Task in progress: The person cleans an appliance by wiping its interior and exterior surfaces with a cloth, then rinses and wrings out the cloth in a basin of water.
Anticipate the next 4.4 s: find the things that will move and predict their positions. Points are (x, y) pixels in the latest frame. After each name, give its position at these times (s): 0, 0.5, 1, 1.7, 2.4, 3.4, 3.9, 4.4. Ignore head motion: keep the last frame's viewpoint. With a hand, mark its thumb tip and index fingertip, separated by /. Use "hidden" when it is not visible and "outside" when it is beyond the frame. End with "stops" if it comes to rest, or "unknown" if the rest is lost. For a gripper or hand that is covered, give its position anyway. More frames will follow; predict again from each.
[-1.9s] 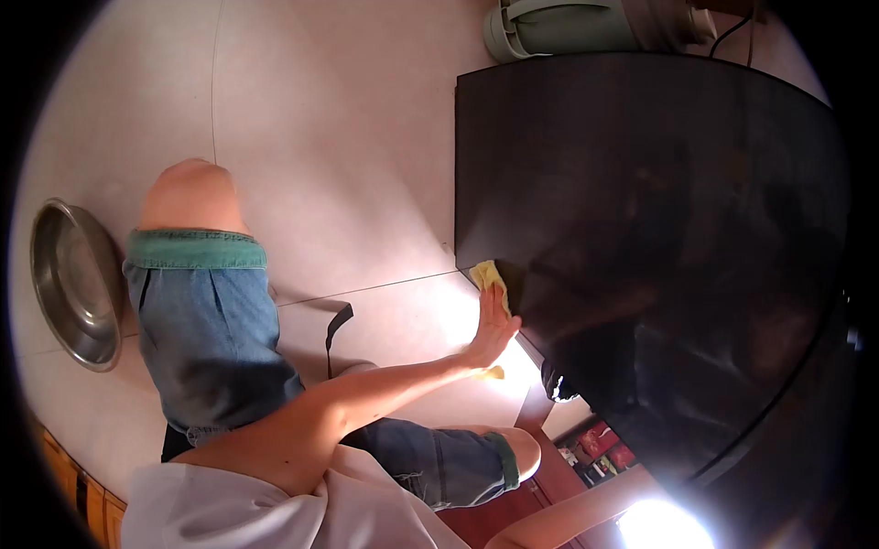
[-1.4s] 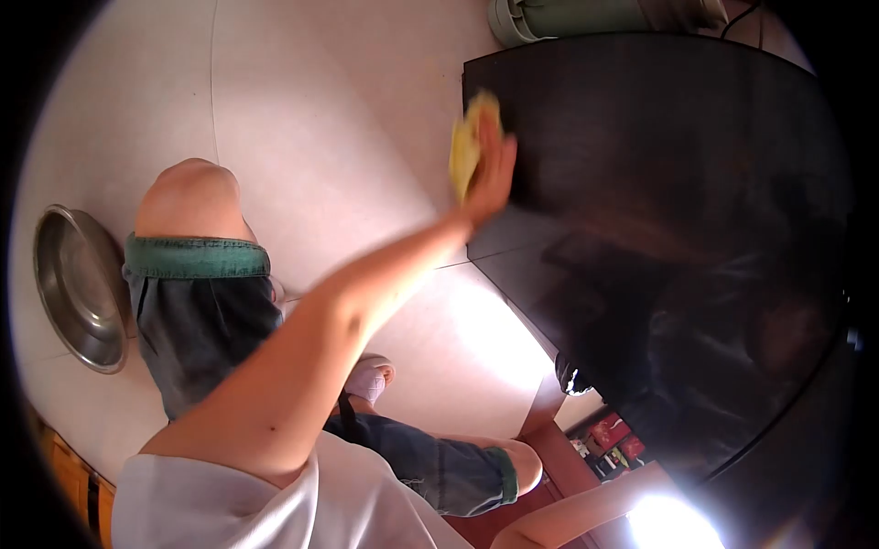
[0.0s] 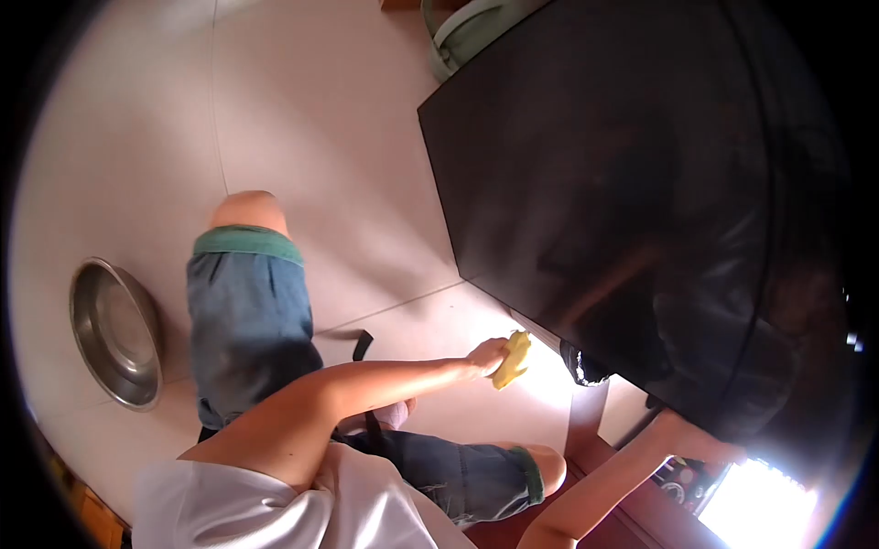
yellow cleaning cloth: (512, 360) (508, 376) hidden (527, 7) (413, 107) hidden (717, 437) (514, 322)
left hand: (508, 352)/(518, 353) (481, 385)/(507, 372) unknown
right hand: (743, 437)/(751, 405) (491, 404)/(494, 377) (740, 458)/(751, 457) (753, 471)/(742, 476) (719, 494)/(743, 484) unknown

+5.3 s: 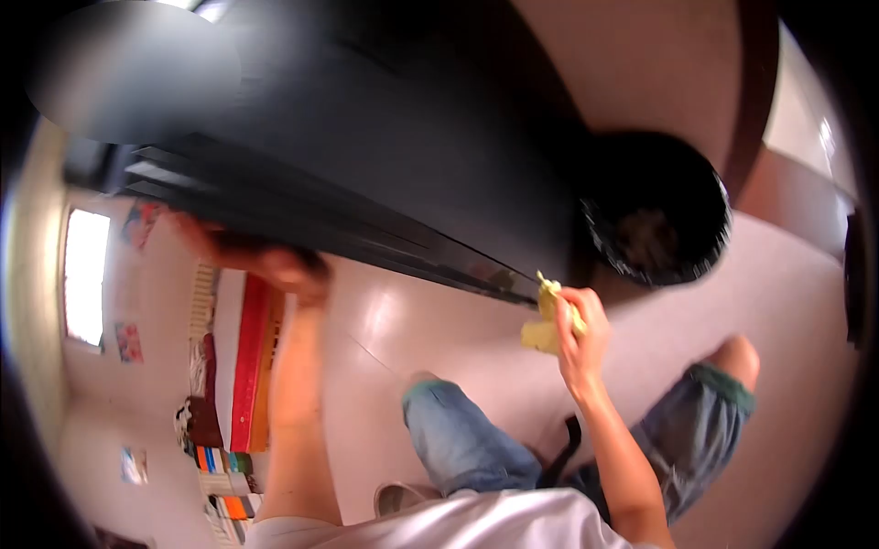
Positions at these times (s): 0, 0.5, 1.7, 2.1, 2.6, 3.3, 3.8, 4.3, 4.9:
yellow cleaning cloth: (552, 318) (136, 197) (54, 172) (46, 180) (44, 181) (98, 105) hidden (64, 227) (68, 261)
left hand: (288, 265)/(194, 218) (306, 201)/(173, 185) (263, 192)/(118, 230) (243, 211)/(111, 237) (200, 216)/(106, 241) (225, 267)/(116, 236) (227, 261)/(126, 235) (201, 277)/(128, 228) (201, 282)/(136, 227)
right hand: (561, 302)/(561, 297) (139, 227)/(81, 193) unknown

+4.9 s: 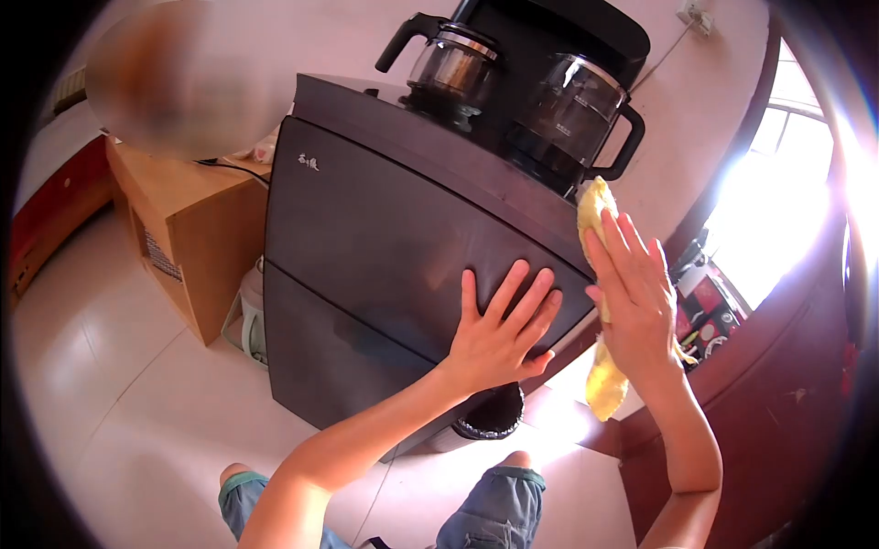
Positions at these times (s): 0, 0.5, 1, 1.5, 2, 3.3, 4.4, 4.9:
yellow cleaning cloth: (602, 281) (410, 203) (524, 278) (597, 321) (561, 259) (615, 263) (560, 278) (568, 328)
left hand: (550, 349)/(556, 296) (543, 353)/(549, 302) (548, 353)/(552, 303) (557, 357)/(554, 289) (557, 354)/(556, 292) (558, 348)/(561, 294) (562, 353)/(561, 291) (567, 362)/(557, 290)
right hand: (590, 288)/(591, 229) (341, 145)/(323, 97) (522, 249)/(498, 191) (617, 294)/(627, 267) (582, 216)/(593, 197) (605, 193)/(575, 187) (581, 247)/(579, 219) (569, 358)/(567, 297)

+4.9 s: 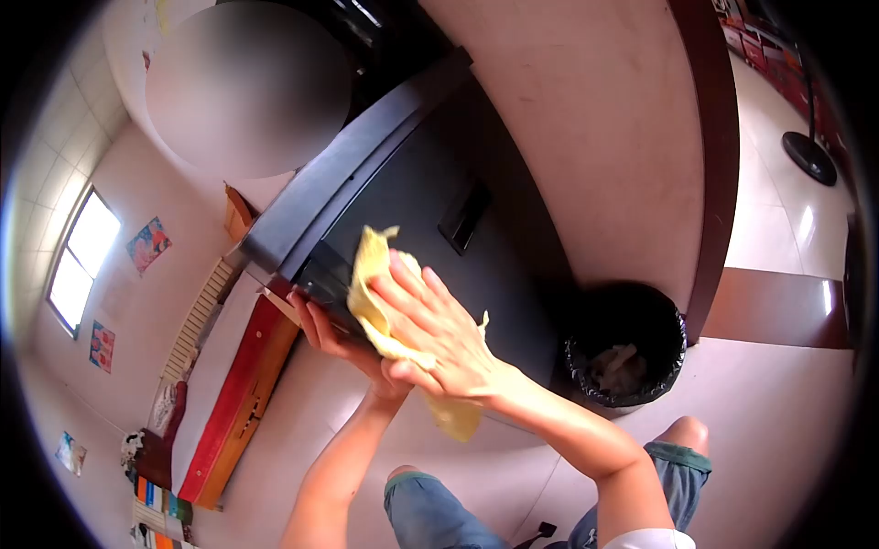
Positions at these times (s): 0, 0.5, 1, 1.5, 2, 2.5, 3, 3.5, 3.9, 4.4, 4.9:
yellow cleaning cloth: (398, 316) (529, 219) (473, 268) (546, 375) (557, 316) (552, 389) (563, 438) (563, 333) (436, 420) (235, 331) (431, 196)
dark upper door of water dispenser: (350, 316) (350, 316) (350, 316) (350, 316) (350, 316) (350, 316) (350, 316) (508, 373) (388, 354) (326, 308) hidden
left hand: (406, 366)/(305, 305) (410, 361)/(308, 304) (412, 357)/(301, 299) (411, 358)/(309, 303) (457, 348)/(361, 295) (474, 349)/(401, 301) (505, 331)/(442, 294) (527, 391)/(535, 347) (381, 442)/(417, 442) (318, 355)/(373, 371) (313, 273)/(357, 278)
right hand: (383, 365)/(365, 282) (508, 161)/(519, 136) (453, 276)/(461, 240) (541, 357)/(550, 342) (553, 285)/(566, 270) (547, 401)/(556, 380) (574, 408)/(571, 413) (575, 319)/(563, 335) (483, 356)/(443, 361) (188, 280)/(247, 299) (429, 203)/(438, 182)

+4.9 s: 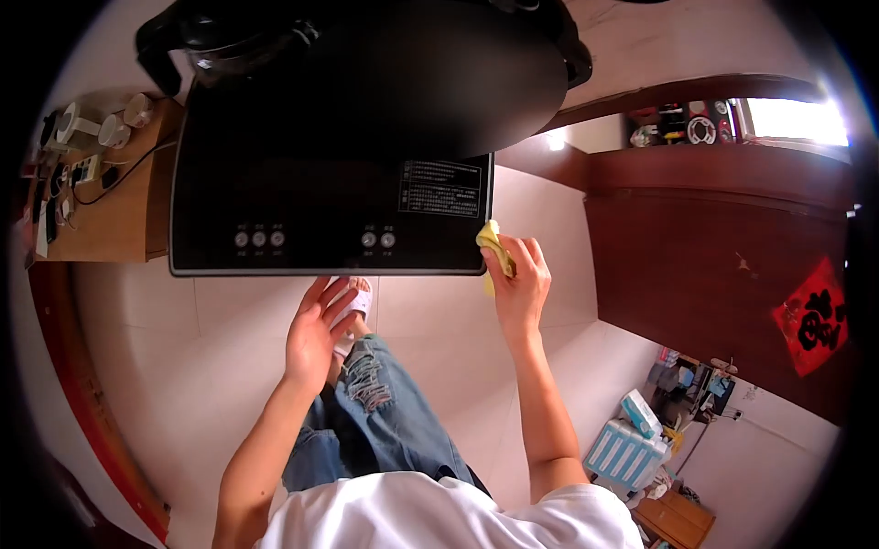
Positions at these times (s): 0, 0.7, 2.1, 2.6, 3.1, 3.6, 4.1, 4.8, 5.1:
yellow cleaning cloth: (493, 251) (489, 218) (464, 250) (440, 265) (427, 241) (437, 241) (433, 212) (413, 223) (309, 225)
left hand: (316, 304)/(332, 271) (335, 342)/(349, 325) (452, 283)/(455, 286) (462, 326)/(473, 317) (409, 349)/(424, 346) (424, 360)/(436, 337) (481, 258)/(476, 196) (434, 240)/(441, 206) (293, 242)/(294, 179)
right hand: (487, 251)/(498, 242) (480, 201)/(499, 204) (473, 203)/(498, 194) (451, 243)/(489, 209) (451, 192)/(514, 163) (453, 222)/(509, 180) (513, 241)/(523, 212) (508, 252)/(510, 234) (509, 256)/(502, 245)

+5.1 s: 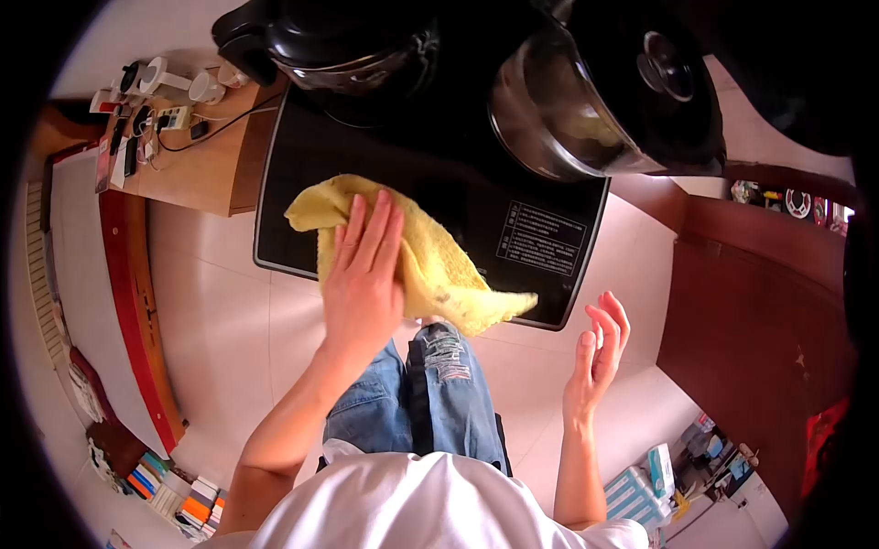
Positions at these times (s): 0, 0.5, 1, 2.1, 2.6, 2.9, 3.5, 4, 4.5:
yellow cleaning cloth: (405, 254) (416, 234) (474, 288) (551, 288) (416, 368) (558, 357) (339, 261) (428, 323) (283, 290)
left hand: (387, 265)/(398, 206) (410, 247)/(435, 204) (481, 332)/(510, 308) (562, 322)/(606, 310) (416, 368)/(434, 340) (337, 382)/(354, 328) (213, 265)/(254, 227) (206, 259)/(256, 235) (209, 260)/(259, 238)
right hand: (589, 330)/(585, 312) (591, 320)/(589, 298) (579, 312)/(581, 283) (647, 330)/(611, 283) (550, 406)/(542, 350) (535, 367)/(547, 336) (304, 286)/(311, 225) (431, 345)/(410, 297) (272, 308)/(248, 280)

